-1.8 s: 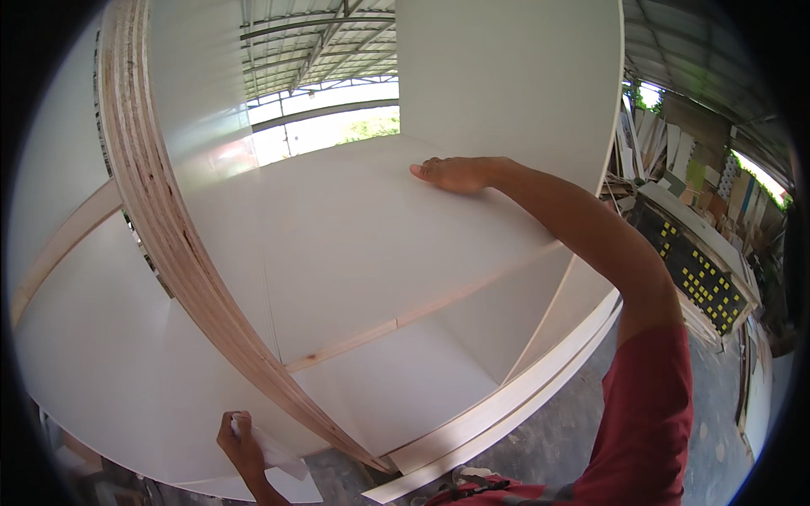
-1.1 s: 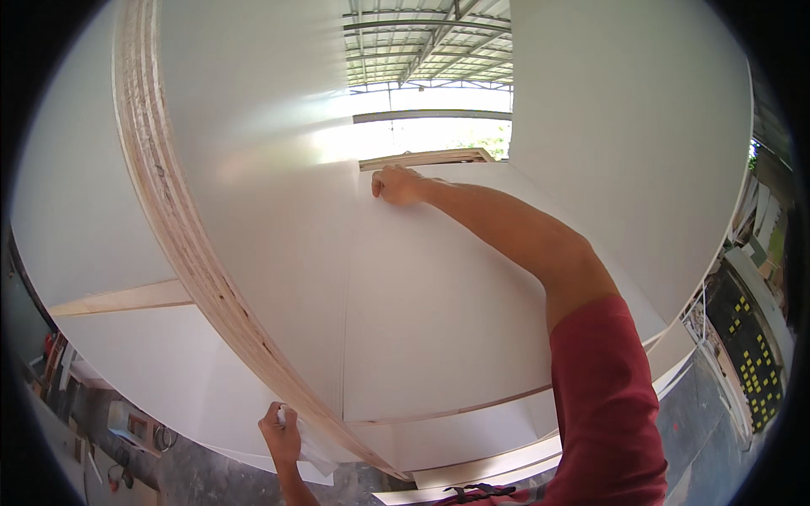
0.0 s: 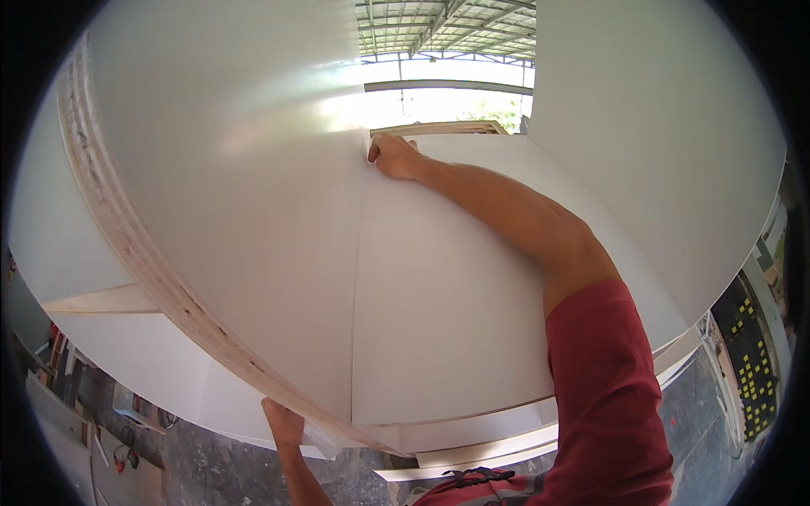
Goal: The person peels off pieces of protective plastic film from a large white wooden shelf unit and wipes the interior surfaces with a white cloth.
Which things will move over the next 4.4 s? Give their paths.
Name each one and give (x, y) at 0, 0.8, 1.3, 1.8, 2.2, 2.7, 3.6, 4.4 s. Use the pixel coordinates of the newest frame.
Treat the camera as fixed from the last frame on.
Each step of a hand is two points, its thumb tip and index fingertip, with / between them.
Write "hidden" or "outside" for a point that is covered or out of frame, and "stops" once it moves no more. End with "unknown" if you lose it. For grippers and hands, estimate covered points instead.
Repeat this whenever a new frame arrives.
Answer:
crumpled wad of white plastic film: (316, 440) (305, 424) (306, 426) (307, 419) (309, 422) (304, 424) stops
small piece of translucent plastic film: (373, 157) (370, 158) (394, 166) (468, 172) (460, 199) (443, 220) (447, 183) (556, 172)
right hand: (378, 162)/(371, 161) (374, 153)/(374, 153) (398, 131)/(394, 133) (472, 130)/(471, 143) (470, 170)/(472, 164) (380, 199)/(372, 198) (429, 181)/(446, 161) (584, 146)/(568, 140)

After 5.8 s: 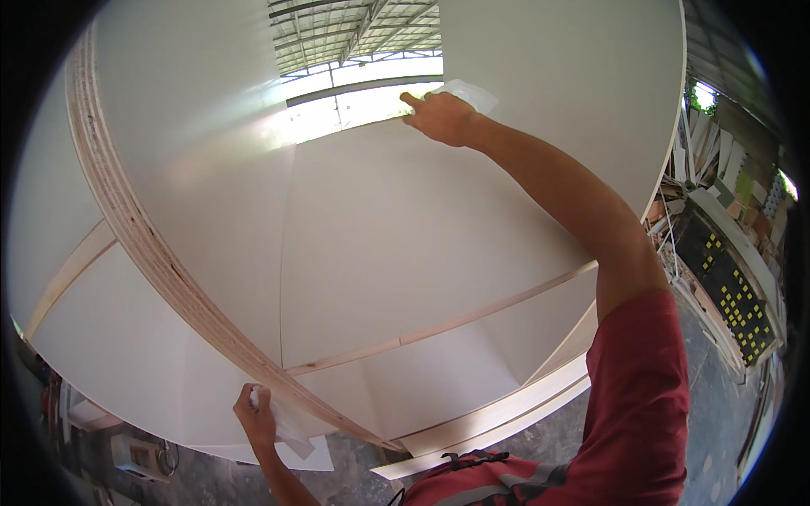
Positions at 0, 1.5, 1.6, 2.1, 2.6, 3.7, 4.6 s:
crumpled wad of white plastic film: (285, 428) (291, 449) (289, 445) (289, 441) (287, 440) (288, 440) (295, 441)
large sheet of translucent plastic film: hidden hidden hidden hidden (435, 152) (424, 151) (392, 146)
left hand: (264, 388)/(264, 392) (266, 405)/(249, 394) (263, 399)/(248, 393) (260, 399)/(255, 401) (263, 396)/(263, 396) (261, 399)/(265, 394) (273, 398)/(262, 390)
right hand: (437, 123)/(431, 120) (453, 144)/(444, 148) (447, 146)/(441, 149) (445, 148)/(441, 151) (453, 146)/(441, 151) (439, 141)/(436, 139) (411, 122)/(399, 119)

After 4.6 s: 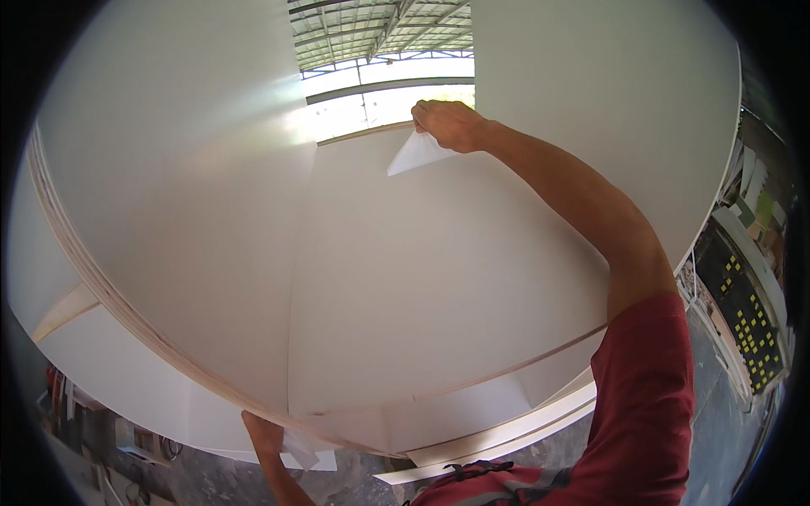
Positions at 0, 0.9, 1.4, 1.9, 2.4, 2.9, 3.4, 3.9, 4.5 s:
crumpled wad of white plastic film: (299, 449) (301, 451) (302, 451) (300, 451) (298, 452) (274, 422) (371, 482) (381, 482) (225, 479)
large sheet of translucent plastic film: (416, 153) (374, 114) (355, 73) (395, 160) (362, 257) (390, 357) (415, 443) hidden hidden
left hand: (279, 405)/(269, 397) (280, 411)/(268, 401) (282, 409)/(267, 398) (285, 409)/(265, 396) (286, 413)/(265, 396) (251, 399)/(246, 391) (377, 488)/(376, 471) (417, 479)/(397, 468) (224, 459)/(232, 458)
right hand: (438, 128)/(426, 124) (405, 61)/(401, 50) (393, 23)/(385, 4) (416, 121)/(412, 126) (302, 212)/(297, 190) (426, 328)/(403, 300) (434, 438)/(429, 422) (413, 466)/(384, 459) (597, 332)/(559, 309)

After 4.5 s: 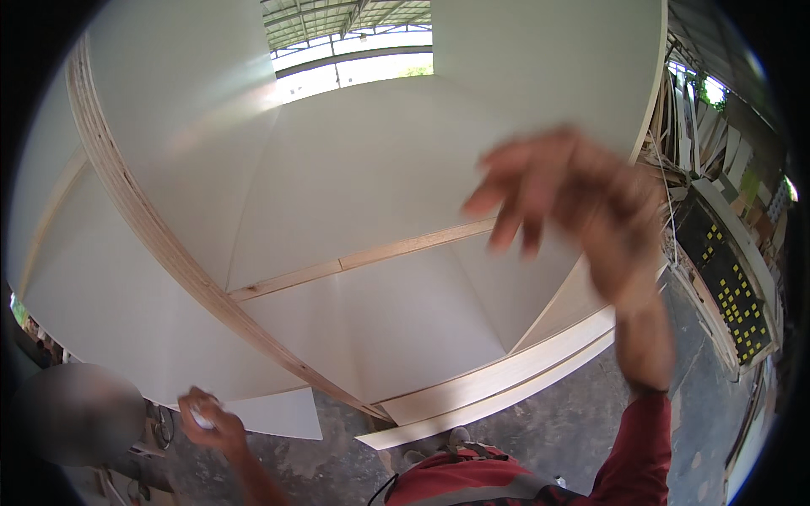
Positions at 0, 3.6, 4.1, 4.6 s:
strip of translucent plastic film: hidden (448, 105) (457, 98) (481, 81)
right hand: (536, 191)/(495, 171) (422, 92)/(436, 92) (448, 81)/(447, 74) (480, 49)/(473, 42)

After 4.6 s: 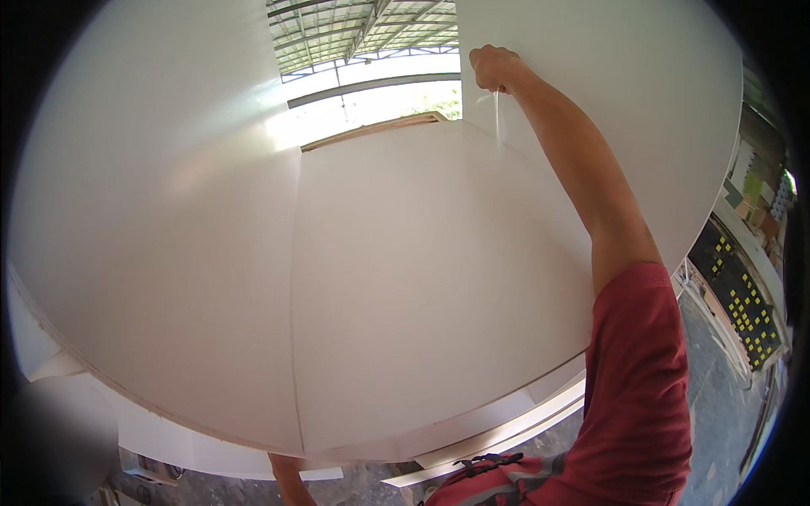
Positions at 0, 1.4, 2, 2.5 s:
crumpled wad of white plastic film: hidden (264, 450) (497, 481) (584, 480)
strip of translucent plastic film: (497, 119) (640, 387) (521, 502) outside
right hand: (496, 82)/(486, 74) (676, 392)/(677, 384) (526, 481)/(526, 464) outside/(599, 484)

